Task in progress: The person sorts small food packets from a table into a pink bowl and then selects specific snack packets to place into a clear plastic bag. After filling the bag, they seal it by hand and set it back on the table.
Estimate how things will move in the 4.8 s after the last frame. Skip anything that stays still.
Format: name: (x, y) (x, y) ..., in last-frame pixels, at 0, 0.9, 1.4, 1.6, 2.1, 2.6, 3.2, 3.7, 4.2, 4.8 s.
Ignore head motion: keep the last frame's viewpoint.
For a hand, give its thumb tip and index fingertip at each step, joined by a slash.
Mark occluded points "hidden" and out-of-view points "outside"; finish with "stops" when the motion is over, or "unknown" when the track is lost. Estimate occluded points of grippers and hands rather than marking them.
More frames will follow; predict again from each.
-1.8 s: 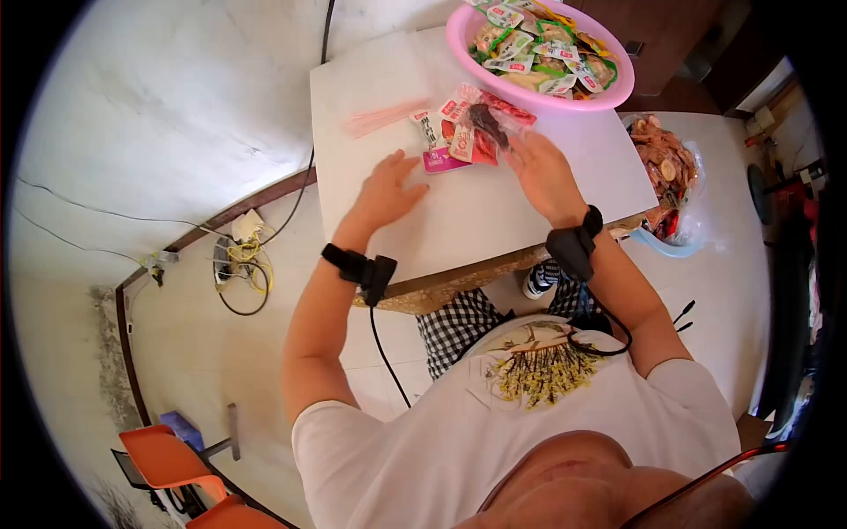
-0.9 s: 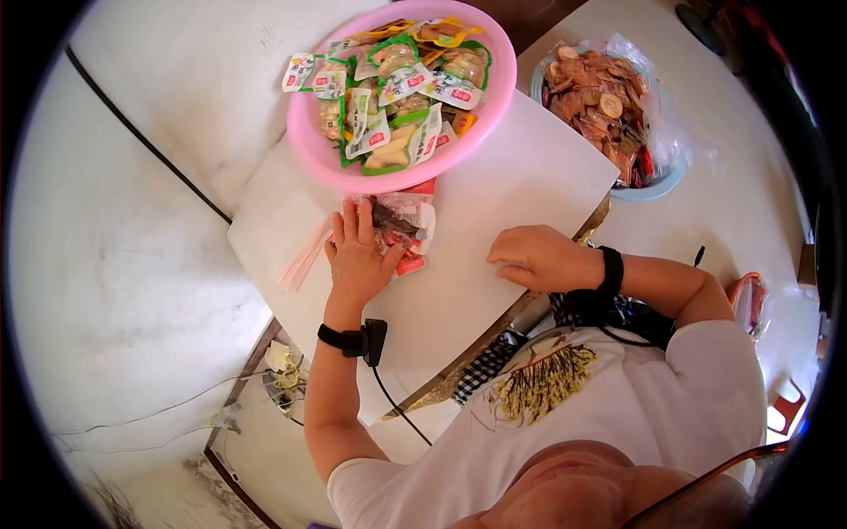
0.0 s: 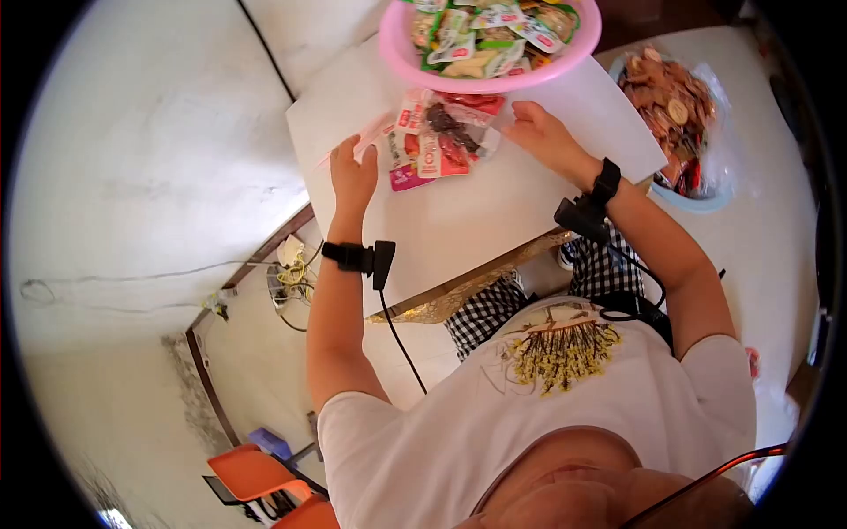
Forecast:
pile of red snack packets: (453, 130) (423, 121) (413, 118) (407, 113) (390, 93) (392, 88) (374, 73) (382, 65) stops
magenta and white snack packet: (401, 161) (395, 166) (388, 166) (381, 159) (365, 141) (343, 143) (362, 92) (373, 96) (397, 99) (397, 99)
stack of clear zip bags with pink strips: (344, 122) (338, 140) (317, 142) (313, 153) (315, 172) (321, 167) (324, 165) (334, 152) (348, 141) (341, 150)
left hand: (371, 152)/(357, 135) (342, 169)/(347, 157) (335, 162)/(336, 163) (334, 170)/(334, 171) (325, 202)/(325, 202) (327, 202)/(327, 200) (327, 202)/(327, 198) (337, 183)/(337, 182) (359, 181)/(348, 150) (447, 193)/(420, 160)
right hand: (503, 132)/(511, 108) (437, 179)/(438, 117) (428, 177)/(435, 119) (419, 171)/(429, 116) (398, 136)/(415, 83) (362, 147)/(355, 136) (371, 111)/(362, 81) (391, 134)/(380, 94) (488, 170)/(485, 142) outside

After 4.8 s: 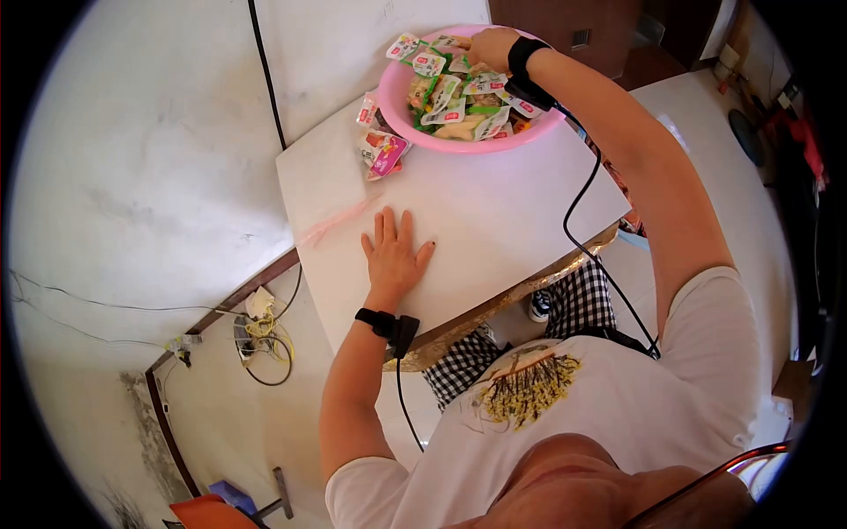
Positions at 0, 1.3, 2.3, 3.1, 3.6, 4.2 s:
green snack packet: (461, 56) (413, 233) (387, 245) stops
green snack packet: hidden hidden (423, 86) (421, 192) (447, 238) (425, 236)
left hand: (428, 246)/(403, 213) (372, 240)/(360, 224) (416, 261)/(396, 239) (419, 259)/(400, 241) (421, 261)/(403, 243) (396, 274)/(399, 243)
right hand: (493, 60)/(475, 62) (416, 237)/(422, 225) (411, 71)/(423, 72) (424, 161)/(426, 170) (454, 250)/(448, 227) (436, 243)/(431, 240)

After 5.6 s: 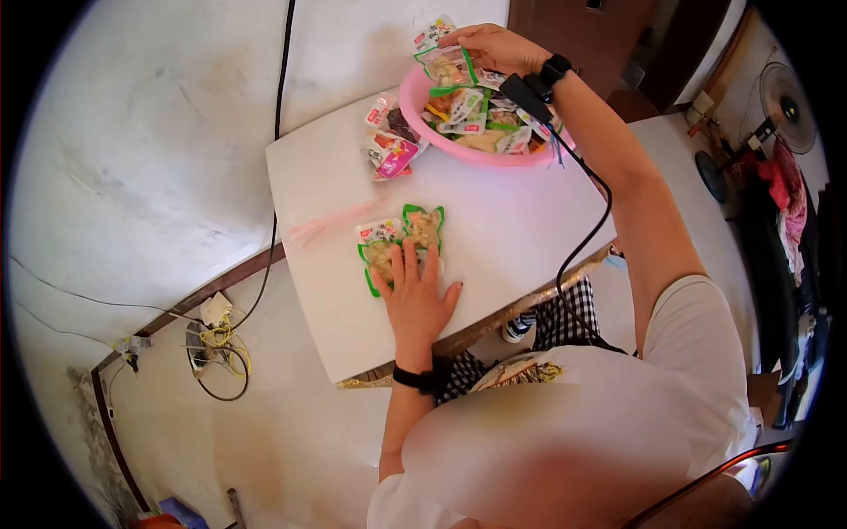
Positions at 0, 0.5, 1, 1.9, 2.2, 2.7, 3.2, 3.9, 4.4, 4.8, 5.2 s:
green snack packet: (423, 234) (426, 241) (430, 251) (417, 239) (419, 236) (412, 232) stops
green snack packet: (445, 60) (496, 205) (453, 314) (342, 275) (343, 290) stops
green snack packet: hidden hidden hidden hidden hidden (505, 73) (501, 67) (493, 129) (456, 226) (452, 219) (452, 219)
left hand: (454, 283)/(431, 247) (453, 281)/(433, 248) (454, 311)/(451, 294) (383, 291)/(354, 268) (476, 289)/(456, 251) (477, 284)/(456, 249) (478, 284)/(455, 250) (475, 286)/(451, 256) (475, 286)/(452, 258) (423, 276)/(411, 253) (326, 219)/(323, 211)
right hand: (455, 40)/(438, 46) (505, 195)/(488, 201) (470, 306)/(465, 304) (436, 261)/(426, 245) (501, 221)/(491, 203) (524, 71)/(519, 68) (510, 56)/(512, 60) (511, 95)/(509, 104) (489, 234)/(479, 234) (502, 245)/(481, 234) (554, 279)/(544, 269)

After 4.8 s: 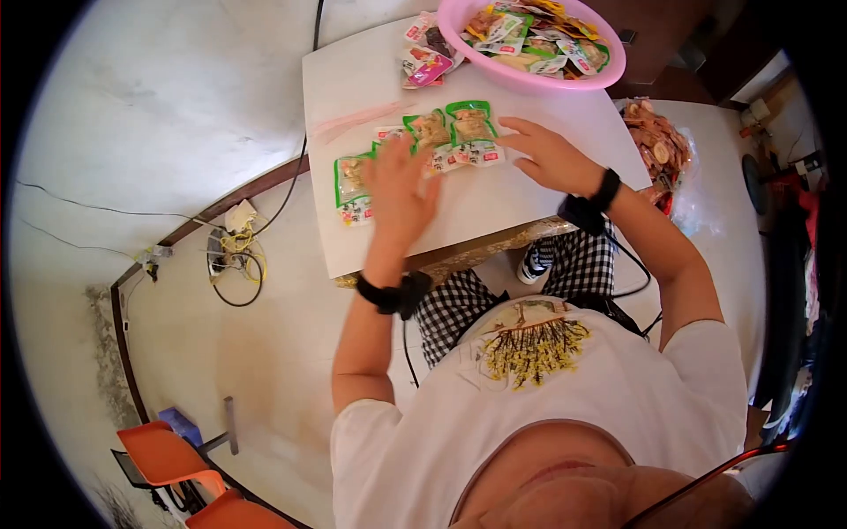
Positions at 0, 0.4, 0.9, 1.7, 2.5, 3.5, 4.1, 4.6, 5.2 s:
clear plastic bag: hidden hidden (354, 92) (509, 165) (512, 173) (514, 183) (527, 190) (550, 177) (555, 167)
green snack packet: (353, 188) (353, 188) (353, 188) (353, 188) (353, 188) (371, 207) (512, 241) (539, 171) (538, 153)
left hand: (435, 176)/(426, 151) (351, 119)/(350, 112) (340, 96)/(337, 97) (509, 189)/(500, 194) (511, 212)/(518, 206) (364, 211)/(359, 208) (501, 236)/(505, 226) (531, 192)/(519, 161) (548, 215)/(552, 192)
right hand: (521, 161)/(501, 145) (570, 206)/(562, 194) (578, 198)/(573, 188) (531, 187)/(526, 198) (562, 218)/(562, 215) (558, 218)/(560, 215) (554, 223)/(556, 217) (556, 233)/(554, 227) (567, 228)/(567, 225)

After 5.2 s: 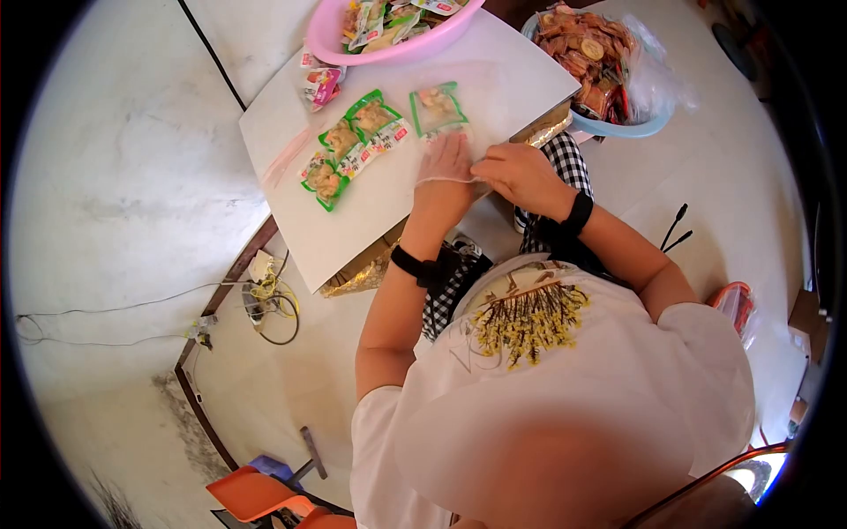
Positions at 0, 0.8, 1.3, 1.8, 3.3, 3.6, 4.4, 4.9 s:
clear plastic bag: (453, 122) (440, 116) (424, 162) (428, 171) (442, 172) (444, 165) (454, 152) (442, 156)
green snack packet: (324, 180) (324, 180) (324, 180) (325, 178) (438, 268) (451, 212) (465, 121) (464, 119)
green snack packet: (439, 114) (428, 98) (421, 133) stops
left hand: (474, 171)/(467, 147) (463, 121)/(430, 110) (432, 246)/(439, 229) (316, 196)/(325, 167) (426, 292)/(427, 266) (443, 233)/(445, 227) (467, 161)/(462, 145) (346, 162)/(337, 168)
right hand: (486, 178)/(485, 176) (495, 172)/(485, 165) (470, 196)/(465, 190) (469, 200)/(472, 198) (478, 211)/(483, 206) (478, 214)/(484, 209) (487, 205)/(488, 200) (483, 208)/(484, 204)

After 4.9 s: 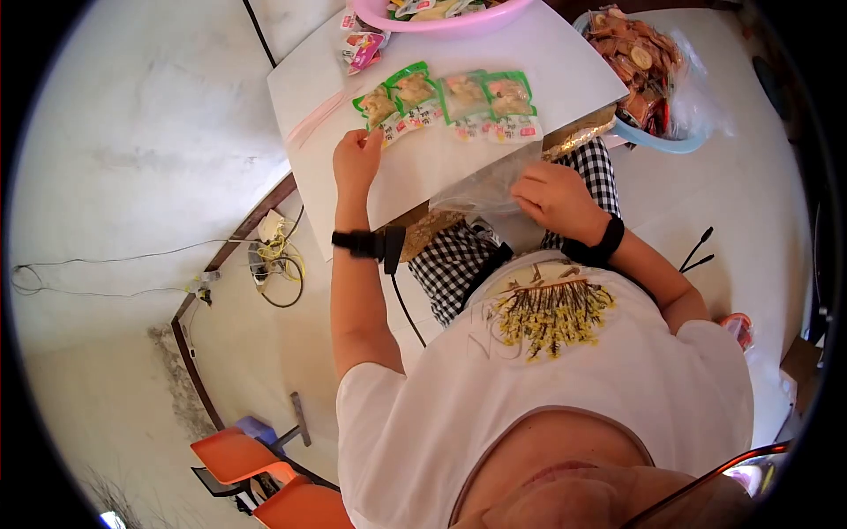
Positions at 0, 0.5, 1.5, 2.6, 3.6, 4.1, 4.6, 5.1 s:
clear plastic bag: (487, 139) (489, 143) (485, 138) (482, 125) (492, 123) (488, 131) (497, 118) (499, 120)
green snack packet: (380, 112) (386, 112) (470, 165) (474, 108) (481, 104) stops
green snack packet: (416, 94) (416, 94) (416, 94) (416, 94) (404, 98) (450, 219) (483, 189) (499, 141)
left hand: (381, 131)/(370, 135) (380, 123)/(377, 119) (452, 188)/(453, 160) (475, 172)/(483, 163) (400, 111)/(392, 108) (429, 237)/(431, 215) (465, 198)/(472, 181) (484, 174)/(486, 153)
right hand: (521, 199)/(523, 194) (519, 197)/(519, 190) (506, 179)/(504, 172) (497, 192)/(503, 189) (513, 187)/(521, 185) (507, 179)/(504, 171) (515, 167)/(510, 156) (513, 188)/(500, 178)

